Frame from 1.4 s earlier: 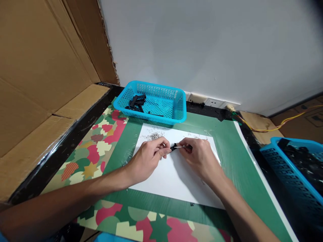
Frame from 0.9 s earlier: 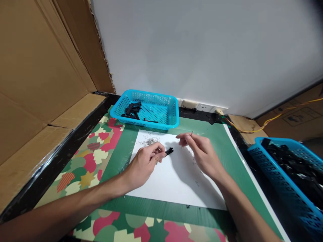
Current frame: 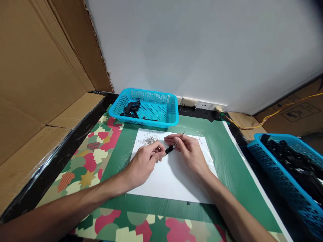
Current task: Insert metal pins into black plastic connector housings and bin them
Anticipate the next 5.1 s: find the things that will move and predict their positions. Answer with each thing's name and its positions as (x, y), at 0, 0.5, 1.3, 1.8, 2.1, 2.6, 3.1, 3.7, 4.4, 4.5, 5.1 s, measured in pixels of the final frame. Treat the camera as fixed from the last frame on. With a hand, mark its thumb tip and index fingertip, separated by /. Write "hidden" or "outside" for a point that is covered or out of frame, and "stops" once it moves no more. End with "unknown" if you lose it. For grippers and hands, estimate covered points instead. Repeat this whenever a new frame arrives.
black plastic connector housing: (169, 149) (167, 150) (180, 141) (227, 154) (258, 162) (316, 178) stops
black plastic connector housing: hidden hidden hidden hidden hidden hidden (133, 88) (172, 149) (172, 151) (172, 150) (168, 151)
left hand: (165, 151)/(164, 156) (164, 148)/(162, 154) (157, 140)/(158, 134) (137, 105)/(139, 107) (134, 98)/(134, 97) unknown
right hand: (173, 136)/(167, 139) (172, 138)/(165, 140) (193, 148)/(191, 145) (317, 153)/(321, 163) (307, 145)/(310, 151) (224, 136)/(210, 141) (185, 145)/(182, 148) (188, 145)/(184, 147) (185, 146)/(181, 149) (184, 149)/(182, 149) (183, 152)/(183, 153)

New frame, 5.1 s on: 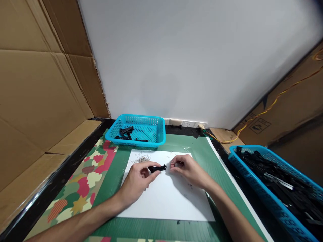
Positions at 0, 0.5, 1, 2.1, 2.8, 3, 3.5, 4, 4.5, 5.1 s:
black plastic connector housing: (157, 168) (152, 172) (159, 178) (159, 187) (154, 170) (156, 168) (160, 171) (160, 172) (156, 176) (155, 176)
thin metal rod tool: hidden (171, 162) (174, 165) hidden (171, 181) (172, 179) hidden hidden hidden hidden
left hand: (161, 171)/(160, 166) (161, 174)/(162, 176) (158, 169)/(161, 175) (154, 167)/(159, 182) (160, 176)/(158, 163) (157, 171)/(156, 166) (156, 176)/(159, 174) (156, 177)/(158, 176) (155, 178)/(158, 178) (155, 177)/(157, 179)
right hand: (170, 169)/(171, 170) (158, 170)/(162, 172) (161, 167)/(163, 171) (157, 175)/(154, 178) (168, 171)/(154, 166) (170, 169)/(157, 163) (168, 166)/(159, 168) (168, 162)/(166, 168) (160, 165)/(161, 173) (159, 166)/(160, 175)

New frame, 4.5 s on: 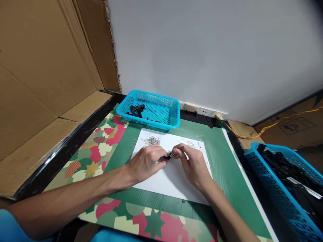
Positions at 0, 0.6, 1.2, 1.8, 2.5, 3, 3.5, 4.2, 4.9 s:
black plastic connector housing: (166, 157) (165, 158) (169, 145) (167, 145) (170, 150) (169, 154) (174, 164) (172, 159) (174, 147)
left hand: (165, 158)/(168, 159) (165, 158)/(167, 160) (165, 150)/(167, 146) (165, 150)/(168, 147) (168, 156)/(174, 153) (171, 157)/(175, 156) (170, 161)/(176, 163) (167, 155)/(172, 159) (165, 154)/(169, 152)
right hand: (174, 148)/(173, 156) (173, 149)/(172, 158) (184, 146)/(187, 158) (174, 158)/(172, 158) (176, 152)/(177, 156) (174, 152)/(177, 151) (175, 159)/(180, 157) (174, 153)/(173, 157) (176, 158)/(175, 162)

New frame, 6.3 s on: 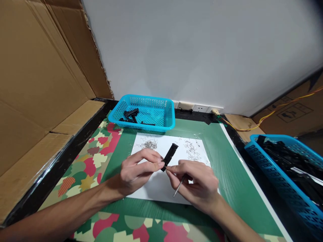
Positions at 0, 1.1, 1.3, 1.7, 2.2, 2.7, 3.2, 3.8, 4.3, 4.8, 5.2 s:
black plastic connector housing: (170, 156) (170, 154) (169, 159) (171, 155) (170, 159) (167, 161) (166, 162) (166, 162) (168, 160) (164, 148) (162, 147)
thin metal rod tool: (178, 188) (186, 191) (188, 184) (185, 179) hidden hidden hidden (174, 150) (184, 145) hidden hidden
left hand: (159, 166)/(164, 168) (161, 162)/(163, 163) (162, 160)/(164, 155) (166, 161)/(168, 153) (166, 163)/(168, 161) (165, 164)/(166, 165) (164, 165)/(164, 167) (164, 164)/(164, 169) (164, 163)/(167, 163) (160, 152)/(160, 147) (159, 150)/(163, 145)
right hand: (171, 171)/(168, 175) (171, 168)/(168, 161) (177, 162)/(172, 159) (181, 157)/(175, 159) (186, 152)/(176, 149) (172, 154)/(173, 153) (168, 155)/(170, 158) (169, 156)/(169, 164) (174, 149)/(174, 155) (196, 140)/(192, 141) (178, 141)/(176, 141)

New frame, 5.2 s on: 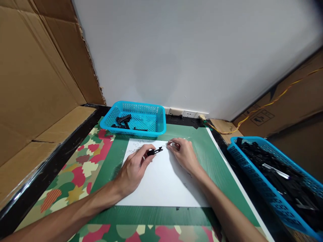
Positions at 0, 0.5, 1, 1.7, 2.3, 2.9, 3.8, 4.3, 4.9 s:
black plastic connector housing: (154, 151) (156, 158) (154, 160) (152, 159) (152, 158) (160, 156) (159, 161) stops
thin metal rod tool: hidden hidden hidden hidden (166, 176) (173, 159) hidden hidden hidden
left hand: (151, 155)/(155, 150) (152, 151)/(156, 150) (153, 149)/(157, 149) (152, 148)/(155, 148) (150, 146)/(155, 147) (152, 159)/(160, 153) (154, 167)/(162, 165) stops
right hand: (170, 145)/(167, 146) (169, 147)/(169, 150) (160, 168)/(158, 171) (157, 170)/(155, 171) (165, 170)/(157, 169) (171, 154)/(167, 152) (181, 153)/(175, 153) (171, 147)/(176, 151) (170, 145)/(174, 150)

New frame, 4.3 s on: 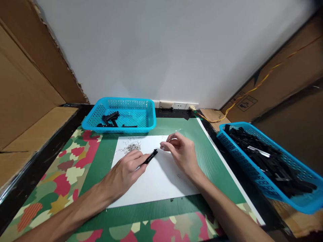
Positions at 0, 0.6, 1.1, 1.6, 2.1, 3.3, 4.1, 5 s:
black plastic connector housing: (150, 157) (151, 157) (152, 156) (152, 156) (153, 157) (152, 151) (268, 131) hidden
left hand: (146, 163)/(155, 156) (146, 163)/(155, 158) (146, 163)/(155, 158) (147, 163)/(155, 156) (147, 163)/(155, 156) (144, 155)/(150, 149) (117, 104)/(117, 107) (122, 99)/(124, 97)
right hand: (161, 142)/(167, 145) (160, 140)/(165, 144) (157, 140)/(163, 145) (156, 141)/(162, 147) (155, 142)/(162, 149) (160, 150)/(158, 147) (257, 131)/(268, 129) (169, 139)/(166, 140)

